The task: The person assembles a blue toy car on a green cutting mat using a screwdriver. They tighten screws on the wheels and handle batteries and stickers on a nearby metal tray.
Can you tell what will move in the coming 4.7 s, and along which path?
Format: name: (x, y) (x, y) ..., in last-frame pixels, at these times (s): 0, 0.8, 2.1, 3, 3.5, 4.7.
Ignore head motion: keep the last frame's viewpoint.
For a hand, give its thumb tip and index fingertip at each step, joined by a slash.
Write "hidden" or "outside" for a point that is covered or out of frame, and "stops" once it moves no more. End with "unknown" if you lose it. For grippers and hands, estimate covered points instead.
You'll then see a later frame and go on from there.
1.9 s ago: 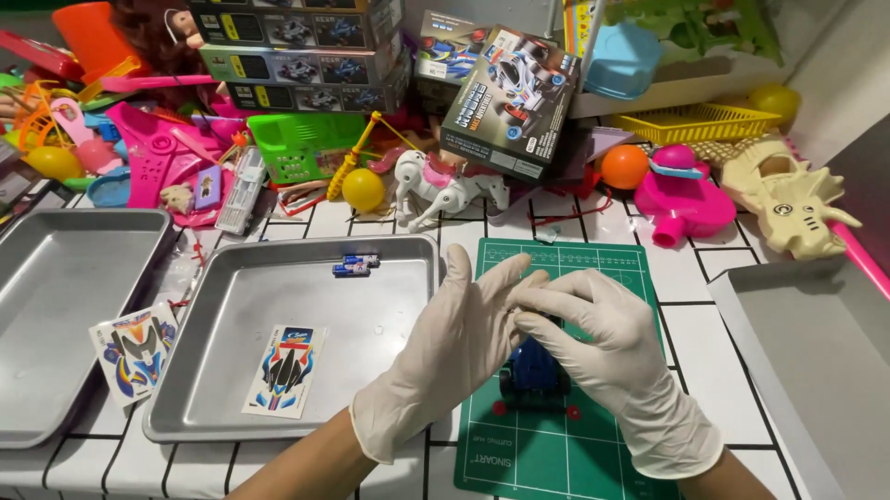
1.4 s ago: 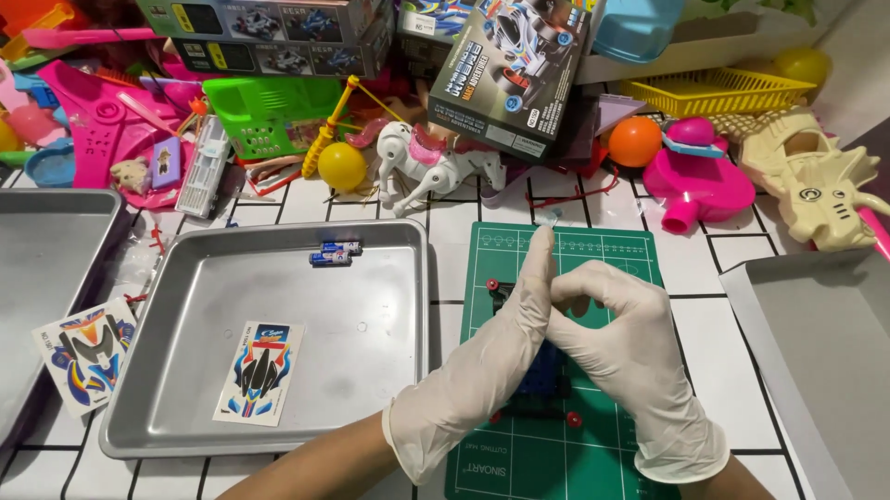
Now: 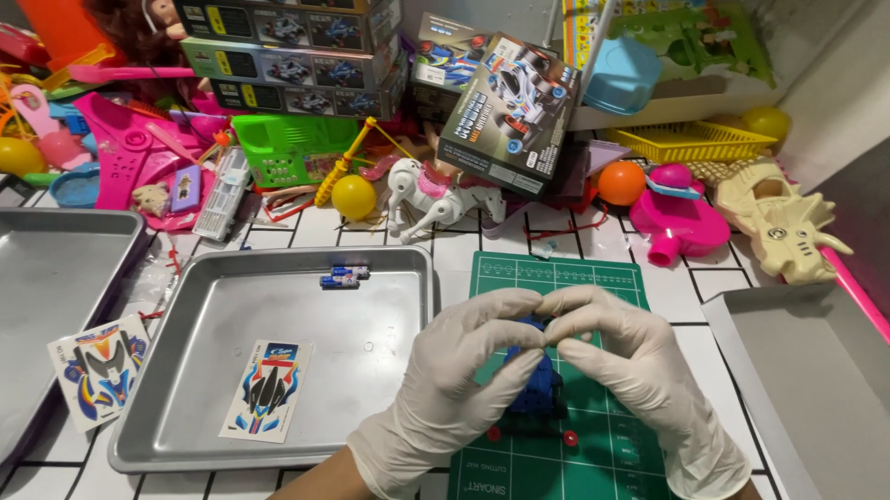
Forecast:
small blue-handled screwdriver: hidden (622, 422) (602, 451) (569, 498) (567, 495) (538, 430)
left hand: (541, 351)/(537, 335) (494, 423)/(501, 421) (499, 456)/(504, 453) (492, 467)/(498, 460) (492, 476)/(488, 441) (463, 448)/(480, 421)
right hand: (564, 342)/(555, 339) (621, 432)/(607, 394) (597, 490)/(574, 436) outside/(552, 466) outside/(555, 466) (544, 432)/(520, 414)

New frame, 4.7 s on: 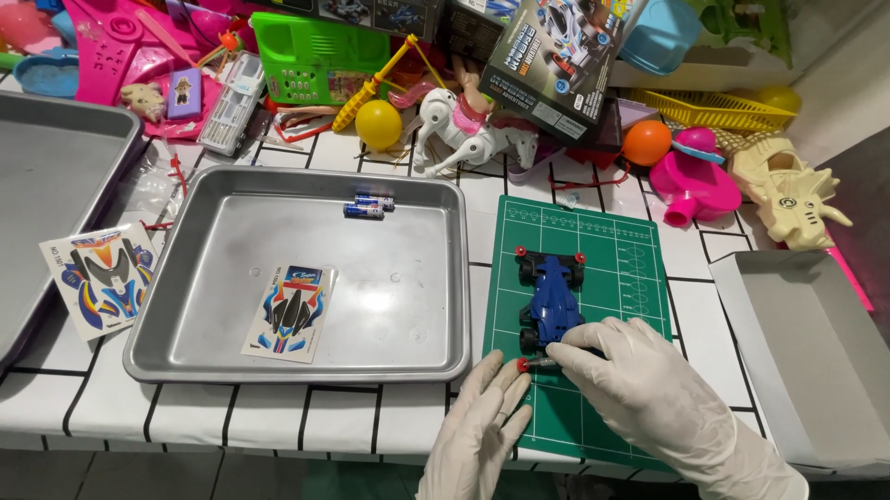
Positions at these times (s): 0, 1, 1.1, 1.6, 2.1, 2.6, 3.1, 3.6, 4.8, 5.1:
small blue-handled screwdriver: (573, 358) (572, 360) (571, 360) (571, 359) (560, 361) (558, 364) (555, 367) (553, 370) (544, 369) (542, 369)
left hand: (495, 374)/(498, 356) (498, 378)/(514, 363) stops
right hand: (574, 362)/(553, 345) (576, 364)/(547, 351) (579, 364)/(547, 349) (573, 362)/(548, 352) (565, 363)/(549, 363) (567, 363)/(552, 367) (558, 361)/(543, 367) (547, 376)/(534, 345) (550, 370)/(538, 360) (543, 378)/(542, 359)

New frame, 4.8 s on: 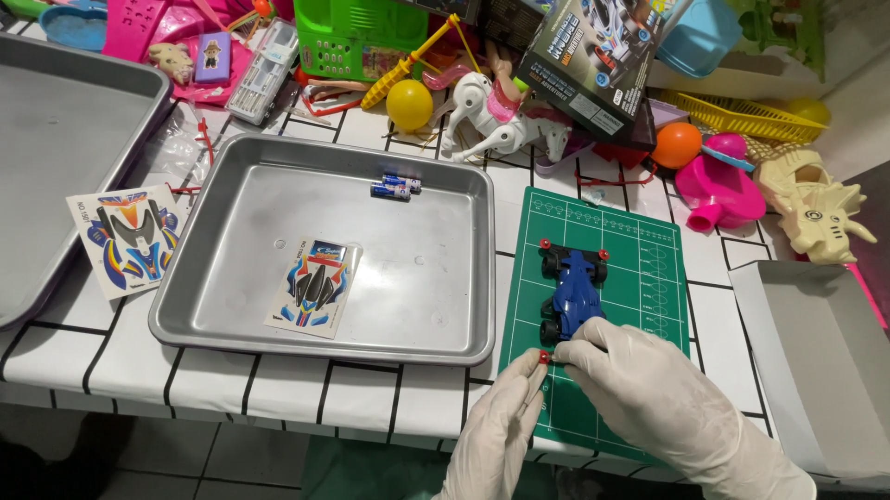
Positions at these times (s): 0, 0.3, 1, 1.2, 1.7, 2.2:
small blue-handled screwdriver: (567, 361) (564, 360) (568, 358) (572, 357) (583, 344) (610, 358)
right hand: (574, 362)/(563, 351) (565, 369)/(565, 351) (572, 366)/(567, 348) (567, 369)/(566, 346) (577, 360)/(576, 335) (628, 374)/(612, 348)

